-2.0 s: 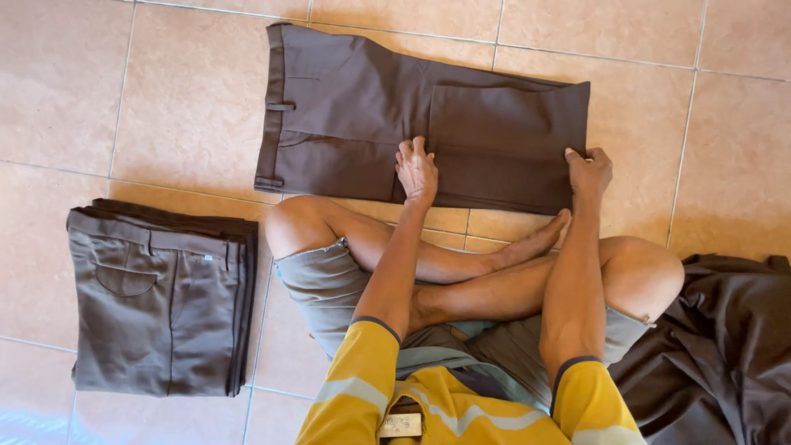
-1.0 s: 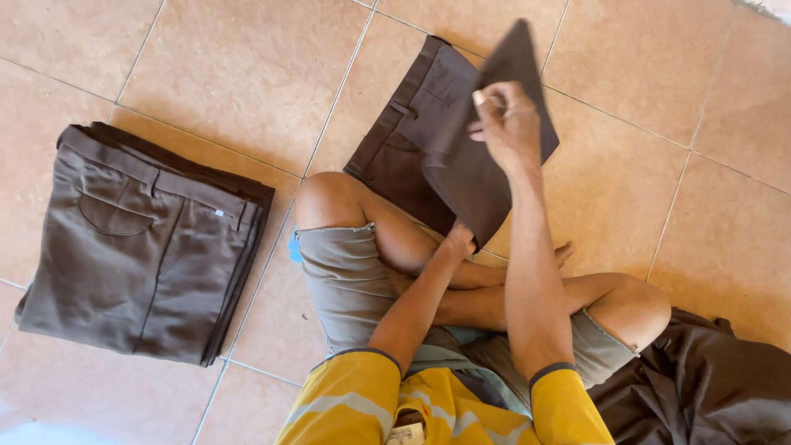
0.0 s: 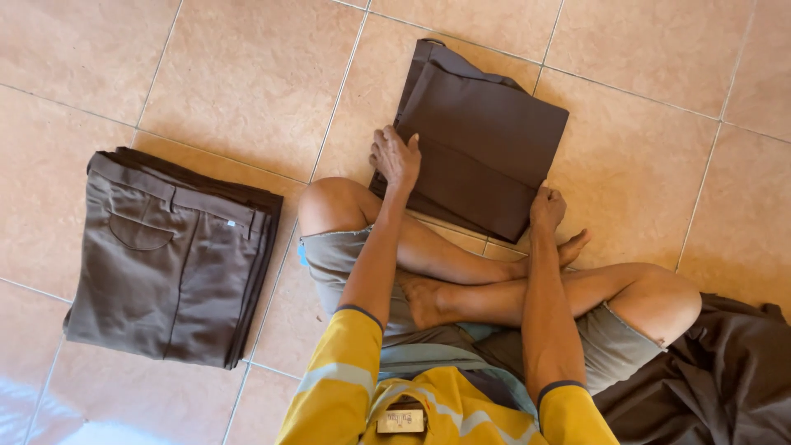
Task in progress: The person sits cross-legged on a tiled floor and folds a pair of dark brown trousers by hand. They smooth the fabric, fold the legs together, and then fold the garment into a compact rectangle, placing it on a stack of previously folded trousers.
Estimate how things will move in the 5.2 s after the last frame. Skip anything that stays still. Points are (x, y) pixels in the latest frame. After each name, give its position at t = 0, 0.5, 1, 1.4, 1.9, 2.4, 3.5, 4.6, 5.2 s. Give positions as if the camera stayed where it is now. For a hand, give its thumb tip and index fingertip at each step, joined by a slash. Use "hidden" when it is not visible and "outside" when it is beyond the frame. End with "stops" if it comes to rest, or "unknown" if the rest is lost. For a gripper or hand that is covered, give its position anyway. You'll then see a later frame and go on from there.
dark brown trousers: (472, 142) (471, 145) (468, 156) (474, 84) (489, 138) (486, 136) (512, 149) (511, 147) (519, 151)
left hand: (414, 140)/(393, 134) (398, 151)/(377, 147) (414, 151)/(401, 140) (442, 77)/(432, 57) (485, 229)/(490, 201) (427, 182)/(419, 161) (440, 185)/(438, 182) (410, 156)/(407, 158) (470, 205)/(459, 206)
right hand: (545, 187)/(540, 198) (529, 182)/(539, 192) (528, 186)/(544, 188) (530, 185)/(540, 190) (532, 189)/(539, 190) (500, 201)/(515, 205) (523, 197)/(549, 178) (496, 241)/(496, 242) (497, 243)/(496, 239)

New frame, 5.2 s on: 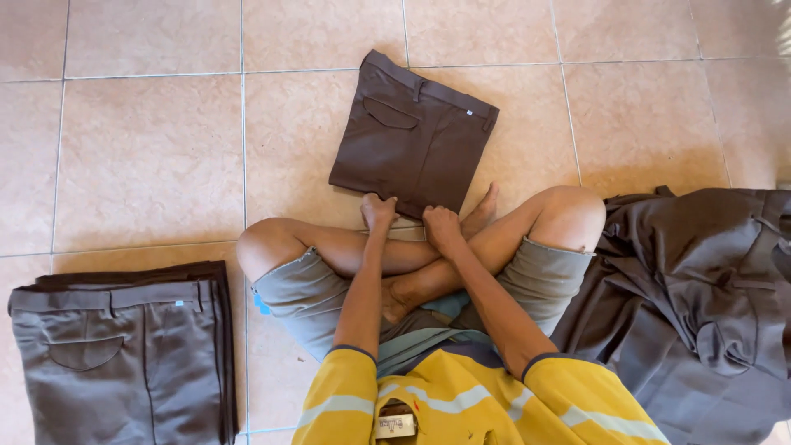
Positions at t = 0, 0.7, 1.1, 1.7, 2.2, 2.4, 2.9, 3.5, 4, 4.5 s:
dark brown trousers: (414, 138) (357, 139) (371, 146) (374, 150) (377, 154) stops
left hand: (395, 199)/(387, 205) (360, 174)/(311, 165) (374, 175)/(322, 155) (371, 175)/(321, 159) (374, 180)/(324, 158) (374, 179)/(325, 158) (374, 180)/(325, 158) (338, 177)/(311, 155) (357, 184)/(338, 159) (321, 181)/(310, 186)
right hand: (430, 222)/(429, 219) (426, 169)/(441, 168) (435, 182)/(448, 166) (404, 179)/(425, 155) (434, 176)/(450, 174) (433, 175)/(450, 169) (417, 176)/(436, 155) (422, 163)/(442, 144) (420, 166)/(443, 147) (436, 164)/(452, 165)

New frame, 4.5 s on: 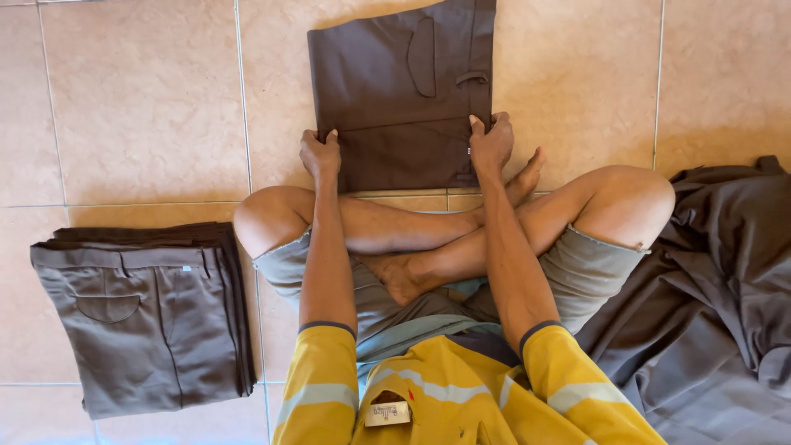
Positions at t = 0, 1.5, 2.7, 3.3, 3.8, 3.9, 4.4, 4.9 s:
dark brown trousers: (405, 101) (406, 103) (263, 169) (34, 376) (114, 343) (118, 338) (122, 350) (122, 350)
left hand: (335, 134)/(324, 139) (345, 128)/(321, 134) (197, 212)/(196, 238) (58, 443)/(68, 444) (161, 408)/(173, 408) (167, 402)/(176, 406) (161, 356)/(122, 396) (219, 134)/(138, 121)
right hand: (471, 118)/(492, 120) (473, 111)/(491, 119) (358, 107)/(357, 101) (53, 274)/(34, 252) (168, 289)/(135, 280) (175, 289)/(148, 280) (164, 258)/(144, 215) (363, 84)/(410, 23)

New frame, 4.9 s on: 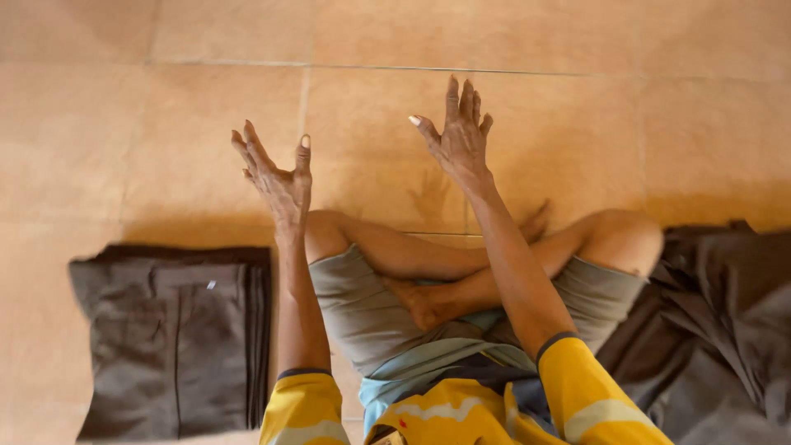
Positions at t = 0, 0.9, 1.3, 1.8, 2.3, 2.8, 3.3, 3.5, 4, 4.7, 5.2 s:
dark brown trousers: hidden outside outside (757, 322) (736, 282) (738, 155) (482, 162) (468, 160) (454, 178) (405, 145) (354, 144)
left hand: (307, 141)/(247, 127) (776, 331)/outside (780, 338)/(760, 288) (684, 306)/(708, 290) (697, 229)/(738, 213) (527, 109)/(521, 77) (377, 173)/(358, 157) (507, 236)/(497, 184) (349, 166)/(359, 151) (412, 168)/(419, 153) (316, 169)/(317, 167)
right hand: (416, 119)/(454, 80) (767, 359)/outside (713, 357)/(744, 379) (638, 344)/(649, 331) (657, 315)/(746, 294) (696, 174)/(725, 171) (516, 226)/(533, 172) (543, 237)/(559, 210) (453, 233)/(457, 172) (426, 228)/(432, 220) (441, 215)/(451, 203)

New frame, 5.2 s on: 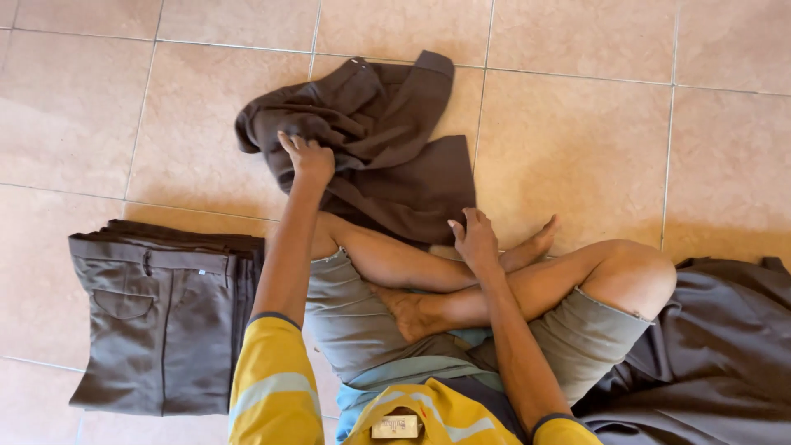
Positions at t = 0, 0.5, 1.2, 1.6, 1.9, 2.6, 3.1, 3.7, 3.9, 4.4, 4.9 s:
dark brown trousers: (365, 142) (331, 141) (427, 159) (411, 161) (408, 159) (414, 158) (404, 149) (411, 145) (414, 150) (416, 138) (379, 134)
left hand: (325, 164)/(327, 162) (372, 155)/(349, 125) (430, 178)/(412, 147) (409, 176)/(363, 148) (407, 176)/(363, 147) (470, 201)/(469, 155) (324, 88)/(327, 107) (491, 158)/(495, 140) (504, 170)/(518, 162) (382, 100)/(372, 92) (297, 86)/(296, 89)
right hand: (450, 223)/(462, 211) (431, 234)/(443, 206) (435, 229)/(462, 213) (469, 197)/(483, 188) (463, 176)/(475, 167) (481, 199)/(466, 179) (493, 216)/(497, 197) (500, 194)/(499, 187) (504, 191)/(505, 182) (425, 220)/(437, 209) (500, 203)/(495, 186)

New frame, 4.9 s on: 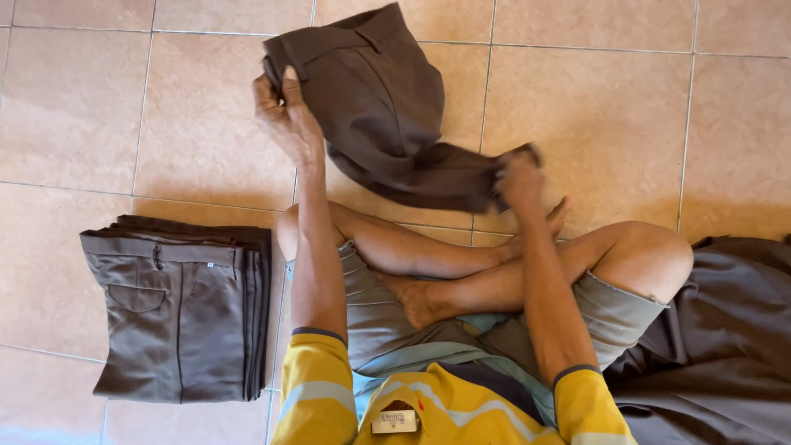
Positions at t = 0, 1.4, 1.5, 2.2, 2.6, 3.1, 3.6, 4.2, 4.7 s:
dark brown trousers: (377, 117) (469, 114) (468, 115) (461, 129) (467, 134) (472, 138) (474, 132) (476, 147) (480, 125)
left hand: (287, 70)/(287, 75) (242, 152)/(237, 154) (242, 151)/(237, 154) (246, 152)/(248, 159) (247, 154)/(247, 158) (250, 157)/(247, 160) (248, 159)/(246, 162) (244, 164)/(240, 166) (245, 172)/(241, 174)
right hand: (507, 184)/(501, 167) (529, 156)/(559, 127) (531, 157)/(556, 131) (621, 172)/(626, 171) (525, 161)/(533, 130) (529, 149)/(525, 127) (565, 164)/(561, 157) (502, 232)/(514, 210) (563, 147)/(563, 139)

